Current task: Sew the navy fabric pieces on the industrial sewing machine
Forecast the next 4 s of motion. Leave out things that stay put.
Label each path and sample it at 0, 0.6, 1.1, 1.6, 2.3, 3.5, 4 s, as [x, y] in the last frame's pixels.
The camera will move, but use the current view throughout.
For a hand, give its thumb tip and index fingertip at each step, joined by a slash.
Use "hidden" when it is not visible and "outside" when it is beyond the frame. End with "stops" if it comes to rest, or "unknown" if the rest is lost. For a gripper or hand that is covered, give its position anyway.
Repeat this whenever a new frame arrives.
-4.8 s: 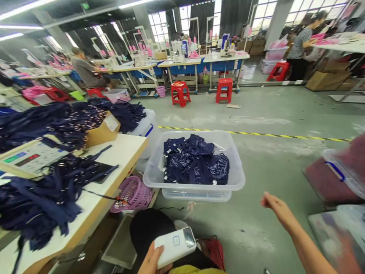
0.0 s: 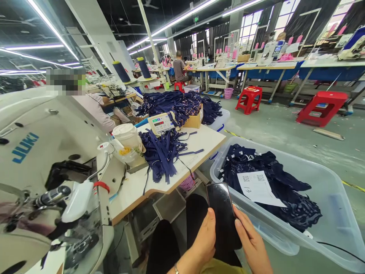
black smartphone: [224, 215] [242, 218] [245, 220] [247, 223] stops
left hand: [211, 207]/[222, 205] [223, 198]/[249, 208] [225, 199]/[253, 210] [230, 203]/[252, 216] [237, 208]/[251, 213] [233, 204]/[252, 214] [233, 204]/[251, 213]
right hand: [237, 221]/[231, 208] [258, 235]/[258, 213] [258, 238]/[258, 215] [273, 213]/[267, 198] [251, 199]/[256, 185] [263, 209]/[260, 191] [260, 212]/[260, 192]

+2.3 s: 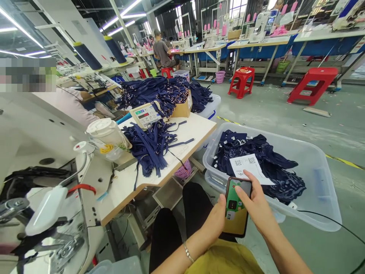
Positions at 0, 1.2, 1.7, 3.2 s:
right hand: [237, 185]/[243, 170] [249, 193]/[247, 176] [246, 196]/[247, 176] [268, 246]/[260, 229]

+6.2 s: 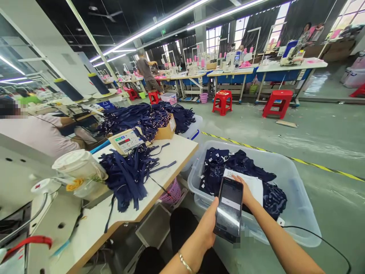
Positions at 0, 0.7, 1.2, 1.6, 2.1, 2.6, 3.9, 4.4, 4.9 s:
black smartphone: [229, 209] [215, 217] [193, 231] [174, 246] [159, 258] [161, 259] [162, 257] stops
white paper sheet with QR codes: [245, 186] [248, 198] stops
left hand: [217, 196]/[229, 203] [203, 205]/[216, 209] [178, 227]/[194, 222] [158, 241]/[177, 236] [142, 256]/[164, 245] [143, 260]/[165, 246] [142, 258]/[165, 245] [144, 258]/[167, 245] [146, 257]/[168, 246]
right hand: [229, 182]/[230, 178] [244, 203]/[236, 198] [198, 206]/[201, 200] [185, 229]/[184, 210] [163, 272]/[167, 227] [167, 262]/[170, 228] outside/[171, 228] outside/[173, 231] [168, 273]/[168, 240]

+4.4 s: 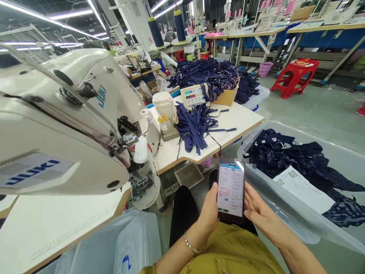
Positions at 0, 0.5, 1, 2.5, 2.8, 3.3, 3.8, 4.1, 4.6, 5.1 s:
black smartphone: [230, 190] [231, 191] [229, 190] [228, 186] [228, 185] [230, 187] [226, 184] [227, 185] [229, 187] [223, 183]
left hand: [217, 182]/[230, 184] [217, 183]/[229, 186] [216, 181]/[228, 184] [215, 179]/[226, 180] [216, 179]/[228, 180] [216, 180]/[229, 180] [212, 179]/[224, 179] [214, 179]/[226, 180] [215, 180]/[227, 179] [209, 176]/[221, 177]
right hand: [242, 207]/[239, 177] [239, 201]/[232, 182] [241, 208]/[236, 182] [252, 211]/[245, 202] [263, 202]/[255, 193] [255, 206]/[249, 194] [254, 209]/[247, 197] [253, 208]/[247, 197] [249, 206]/[241, 188] [258, 214]/[247, 204]

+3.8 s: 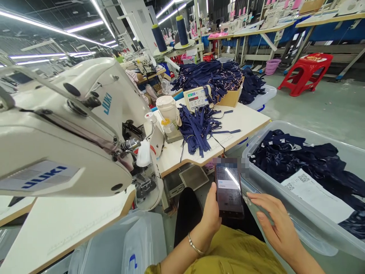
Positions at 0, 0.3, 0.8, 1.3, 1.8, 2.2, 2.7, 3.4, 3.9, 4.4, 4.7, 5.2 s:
right hand: [258, 214]/[251, 202] [258, 214]/[251, 202] [252, 211]/[244, 192] [263, 220]/[251, 209] [251, 237]/[242, 227] [250, 239]/[242, 228] [248, 239]/[241, 227] [251, 238]/[242, 226] [247, 232]/[240, 218] [244, 217]/[240, 205] [244, 214]/[240, 200] [246, 217]/[241, 204]

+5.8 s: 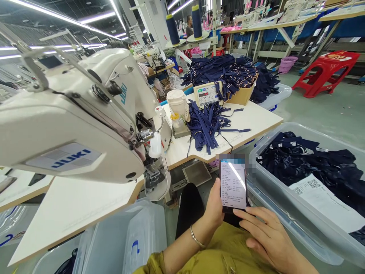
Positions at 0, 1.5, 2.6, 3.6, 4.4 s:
right hand: [245, 241]/[239, 225] [272, 215]/[260, 201] [256, 244]/[247, 227] [257, 243]/[247, 225] [257, 241]/[247, 223]

